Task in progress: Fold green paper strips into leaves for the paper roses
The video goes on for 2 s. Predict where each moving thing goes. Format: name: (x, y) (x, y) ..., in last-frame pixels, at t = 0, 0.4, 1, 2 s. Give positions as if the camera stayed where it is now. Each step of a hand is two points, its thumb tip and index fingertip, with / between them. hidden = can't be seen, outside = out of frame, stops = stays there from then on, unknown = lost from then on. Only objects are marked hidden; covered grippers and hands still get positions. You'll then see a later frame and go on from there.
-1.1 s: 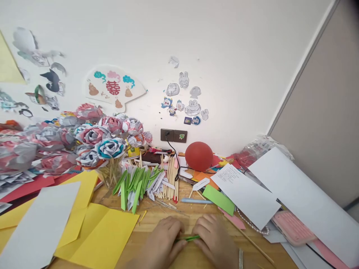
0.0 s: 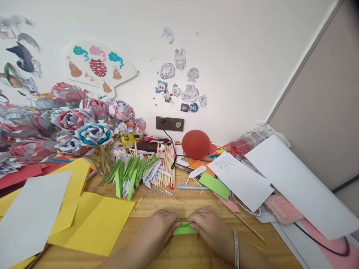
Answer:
green paper strip folded into a leaf: (185, 229) (187, 229) (186, 230) (185, 220)
left hand: (175, 222)/(175, 233) (176, 225)/(178, 234) (178, 221)/(175, 237) (180, 215)/(179, 222)

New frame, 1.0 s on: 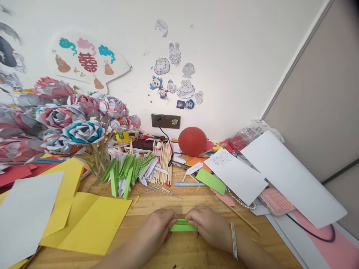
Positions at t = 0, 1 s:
green paper strip folded into a leaf: (183, 226) (182, 216)
left hand: (174, 217)/(172, 232) (176, 211)/(175, 218)
right hand: (189, 220)/(185, 228) (190, 219)/(181, 219)

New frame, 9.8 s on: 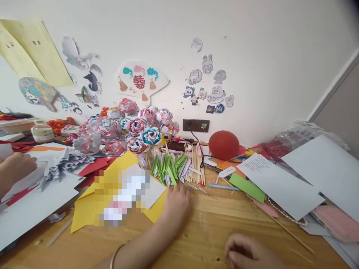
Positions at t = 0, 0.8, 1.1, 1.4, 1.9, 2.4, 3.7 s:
green paper strip folded into a leaf: hidden hidden hidden hidden hidden (206, 204) (201, 212)
left hand: (187, 198)/(187, 198) (178, 189)/(180, 188) (175, 192)/(181, 189) (174, 194)/(182, 192) (179, 192)/(188, 189) (199, 215)/(210, 215) (206, 213)/(200, 210)
right hand: (225, 254)/(227, 260) (210, 220)/(209, 223) (209, 221)/(209, 224) (209, 221)/(208, 222) (209, 220)/(208, 223) (210, 210)/(206, 198) (212, 219)/(203, 217)

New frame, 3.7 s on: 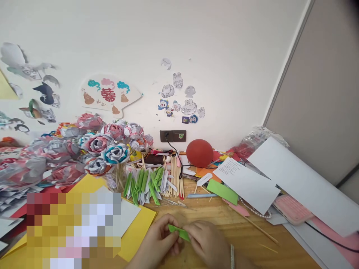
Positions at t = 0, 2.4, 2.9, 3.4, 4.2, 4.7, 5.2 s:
green paper strip folded into a leaf: (179, 232) (157, 210) (150, 208) (146, 200) (153, 204) (157, 206) (151, 206)
folded white paper leaf: hidden hidden (166, 175) (158, 201) (160, 209) (162, 214) (157, 212)
left hand: (183, 232)/(177, 230) (154, 199)/(163, 202) (153, 199)/(160, 204) (157, 196)/(155, 205) unknown
right hand: (192, 237)/(183, 237) (159, 204)/(160, 195) (165, 178)/(164, 179) (162, 190)/(161, 192) unknown

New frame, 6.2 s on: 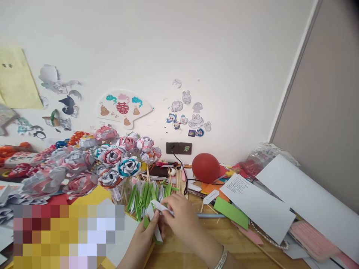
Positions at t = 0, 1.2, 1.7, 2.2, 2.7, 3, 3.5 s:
green paper strip folded into a leaf: (147, 222) (140, 217) (147, 220) (144, 220) (150, 218) (155, 224) hidden
folded white paper leaf: (155, 225) (153, 222) (154, 214) (149, 213) (156, 206) (160, 212) hidden
folded white paper leaf: (160, 207) (151, 218) (161, 217) (154, 210) (156, 205) (160, 210) hidden
folded white paper leaf: hidden (172, 212) (166, 216) (160, 212) (157, 203) (161, 208) hidden
left hand: (161, 210)/(164, 220) (155, 205)/(155, 215) (162, 209)/(160, 224) (159, 208)/(158, 217) (163, 210)/(157, 224) (168, 215)/(166, 222) (165, 215)/(170, 213)
right hand: (168, 209)/(162, 206) (176, 210)/(172, 211) (168, 210)/(160, 215) (162, 218)/(156, 201) (153, 203)/(156, 206) (156, 209)/(162, 213) (168, 189)/(167, 189)

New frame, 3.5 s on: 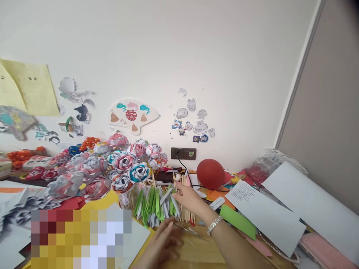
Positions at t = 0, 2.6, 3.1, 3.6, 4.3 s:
green paper strip: (238, 221) (209, 268) (211, 268) (211, 265) (211, 262)
right hand: (174, 194)/(173, 194) outside outside/(208, 268) (213, 266)/(210, 268) outside/(210, 268)

